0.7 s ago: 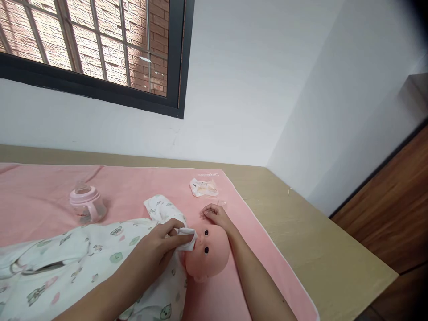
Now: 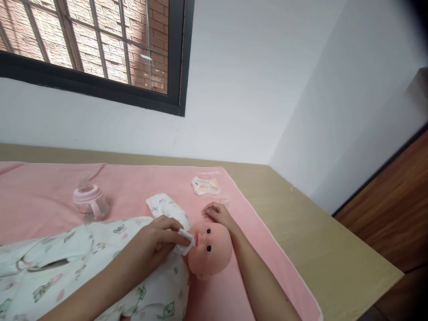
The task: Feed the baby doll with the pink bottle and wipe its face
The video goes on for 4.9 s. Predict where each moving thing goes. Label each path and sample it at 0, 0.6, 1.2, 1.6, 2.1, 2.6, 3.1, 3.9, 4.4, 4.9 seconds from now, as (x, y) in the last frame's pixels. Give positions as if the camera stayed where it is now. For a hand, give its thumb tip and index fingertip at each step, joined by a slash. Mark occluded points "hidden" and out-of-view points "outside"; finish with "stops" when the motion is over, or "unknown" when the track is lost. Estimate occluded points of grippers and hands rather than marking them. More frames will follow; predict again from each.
white folded wipe: (187, 241) (184, 240) (184, 235) (185, 234) (192, 239) (193, 233) (170, 213) (222, 192) (203, 177) (206, 183)
left hand: (171, 237)/(189, 248) (168, 238)/(179, 251) (172, 231)/(185, 240) (175, 230)/(188, 238) (180, 236)/(196, 242) (180, 233)/(195, 237) (158, 218)/(171, 222) (75, 178)/(79, 167) (71, 189)/(65, 175) unknown
right hand: (205, 210)/(205, 211) (205, 210)/(204, 211) (205, 211)/(204, 211) (205, 211)/(204, 211) (205, 212)/(204, 211) (204, 212)/(204, 211) (193, 219)/(185, 222) (222, 192)/(218, 186) (203, 185)/(205, 174) (217, 186)/(216, 180)

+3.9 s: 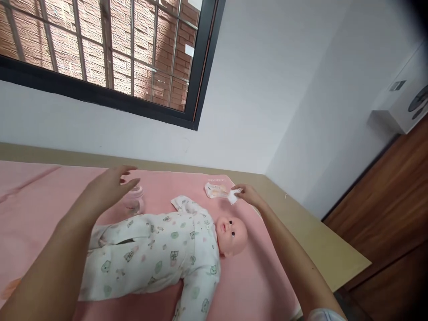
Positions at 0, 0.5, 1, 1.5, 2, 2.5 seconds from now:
white folded wipe: (233, 195) (217, 183) (218, 188) stops
pink baby bottle: (134, 200) (134, 200) (134, 200) (138, 199) (141, 197) (180, 188)
clear bottle cap: hidden hidden hidden (234, 207) (232, 205) (240, 180)
left hand: (140, 179)/(137, 171) (128, 188)/(118, 177) unknown
right hand: (236, 195)/(232, 190) (219, 189)/(219, 180) (229, 190)/(227, 185) (237, 201)/(240, 193) (229, 203)/(233, 197) (244, 181)/(243, 175)

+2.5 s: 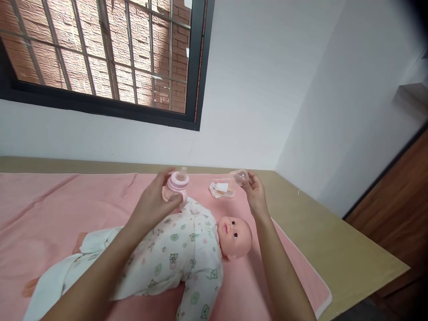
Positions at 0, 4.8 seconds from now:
pink baby bottle: (177, 189) (244, 198)
clear bottle cap: (240, 177) (248, 188)
right hand: (243, 178)/(243, 172) (254, 202)/(252, 198)

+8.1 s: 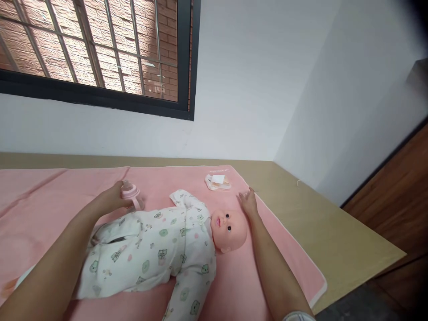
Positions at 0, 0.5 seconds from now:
pink baby bottle: (132, 197) (143, 188)
left hand: (136, 199)/(135, 190) (165, 183)/(158, 170)
right hand: (241, 193)/(249, 187) (232, 189)/(229, 186)

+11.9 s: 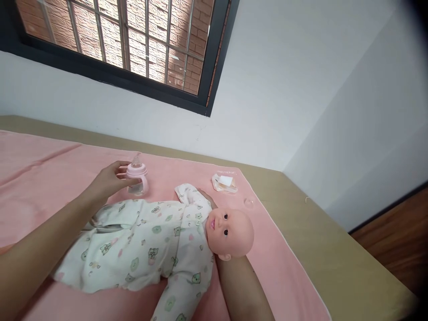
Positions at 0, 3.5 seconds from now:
pink baby bottle: (136, 177) (154, 183)
baby doll in printed onesie: (162, 242) (178, 244)
left hand: (133, 170)/(132, 164) (249, 217)/(237, 218)
right hand: (210, 228)/(206, 224) (246, 185)/(242, 184)

